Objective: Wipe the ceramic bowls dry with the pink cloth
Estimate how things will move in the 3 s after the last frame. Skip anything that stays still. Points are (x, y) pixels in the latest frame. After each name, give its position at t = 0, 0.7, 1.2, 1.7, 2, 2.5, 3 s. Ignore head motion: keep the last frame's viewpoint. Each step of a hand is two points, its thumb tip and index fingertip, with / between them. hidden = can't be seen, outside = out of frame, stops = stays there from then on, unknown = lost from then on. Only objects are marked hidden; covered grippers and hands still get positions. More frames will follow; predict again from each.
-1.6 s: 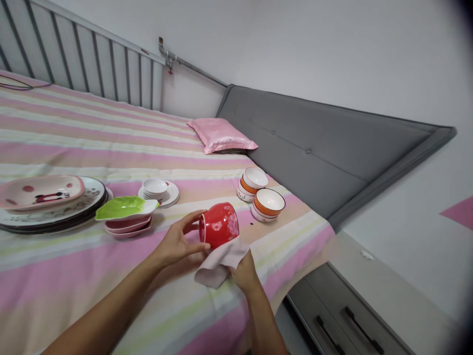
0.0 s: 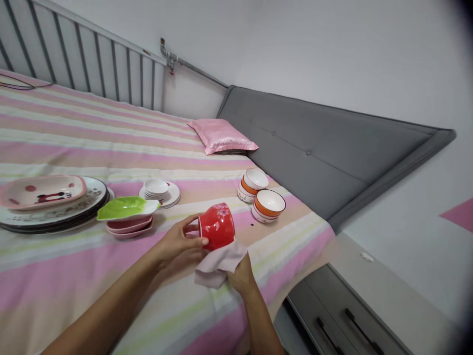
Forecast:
red floral ceramic bowl: (217, 227) (221, 228) (225, 229) (221, 226) (217, 227) (207, 230) (211, 232)
pale pink cloth: (220, 264) (224, 261) (229, 255) (222, 261) (221, 262) (218, 259) hidden
left hand: (210, 240)/(208, 215) (205, 244)/(217, 220) (205, 245)/(222, 229) (216, 251)/(212, 215) (210, 235)/(211, 220) (198, 221)/(207, 234) (202, 224)/(208, 225)
right hand: (216, 259)/(214, 239) (222, 254)/(223, 241) (229, 245)/(230, 232) (220, 258)/(218, 250) (219, 263)/(214, 249) (213, 265)/(219, 236) unknown

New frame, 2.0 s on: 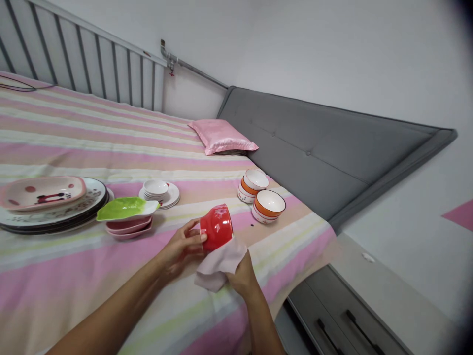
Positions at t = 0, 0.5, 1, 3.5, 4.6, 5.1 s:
red floral ceramic bowl: (217, 228) (207, 231) (210, 232) (223, 232) stops
left hand: (209, 236)/(211, 221) (198, 221)/(206, 234) (201, 225)/(208, 226) (203, 245)/(218, 227) (211, 251)/(213, 215) (200, 240)/(220, 230)
right hand: (218, 264)/(214, 249) (212, 266)/(218, 237) unknown

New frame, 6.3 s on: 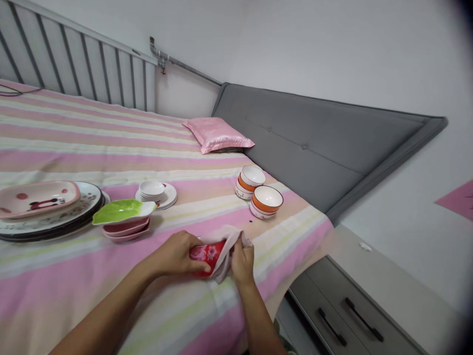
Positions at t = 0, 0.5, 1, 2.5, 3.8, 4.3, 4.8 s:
red floral ceramic bowl: (207, 256) (199, 232) (210, 234) (212, 238) (223, 245) (224, 247) (221, 241)
pale pink cloth: (226, 248) (235, 238) (211, 250) hidden (244, 273) (236, 270) (228, 268)
left hand: (209, 267)/(195, 264) (200, 218)/(202, 224) (209, 230)/(210, 238) (194, 221)/(206, 216) (234, 277)/(225, 285) (237, 278)/(228, 286) (218, 237)/(221, 251)
right hand: (237, 232)/(229, 236) (244, 235)/(235, 226) (199, 261)/(202, 231) unknown

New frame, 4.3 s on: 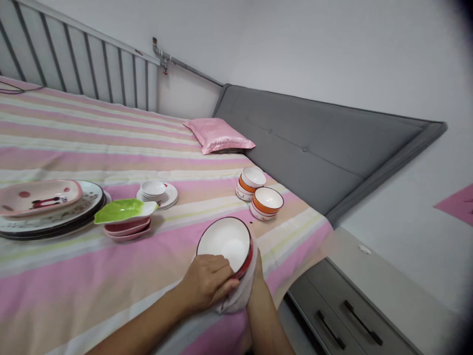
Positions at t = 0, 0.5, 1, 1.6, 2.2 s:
red floral ceramic bowl: (225, 248) (222, 241) (205, 233) (206, 234) (210, 229)
pale pink cloth: (237, 271) (228, 269) (221, 251) (224, 255) (205, 255)
left hand: (238, 279)/(229, 287) (219, 238)/(223, 252) (192, 218)/(201, 216) (195, 217)/(204, 215) (202, 222)/(202, 236)

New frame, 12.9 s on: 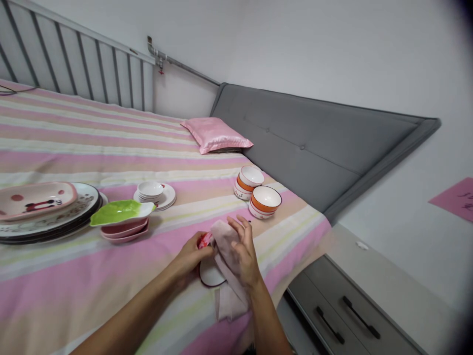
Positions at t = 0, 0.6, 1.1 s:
red floral ceramic bowl: (212, 260) (215, 250) (216, 245)
left hand: (216, 252)/(216, 237) (212, 261)/(220, 231) (207, 256)/(216, 224)
right hand: (233, 241)/(237, 217) (239, 246)/(226, 229) (239, 236)/(233, 223)

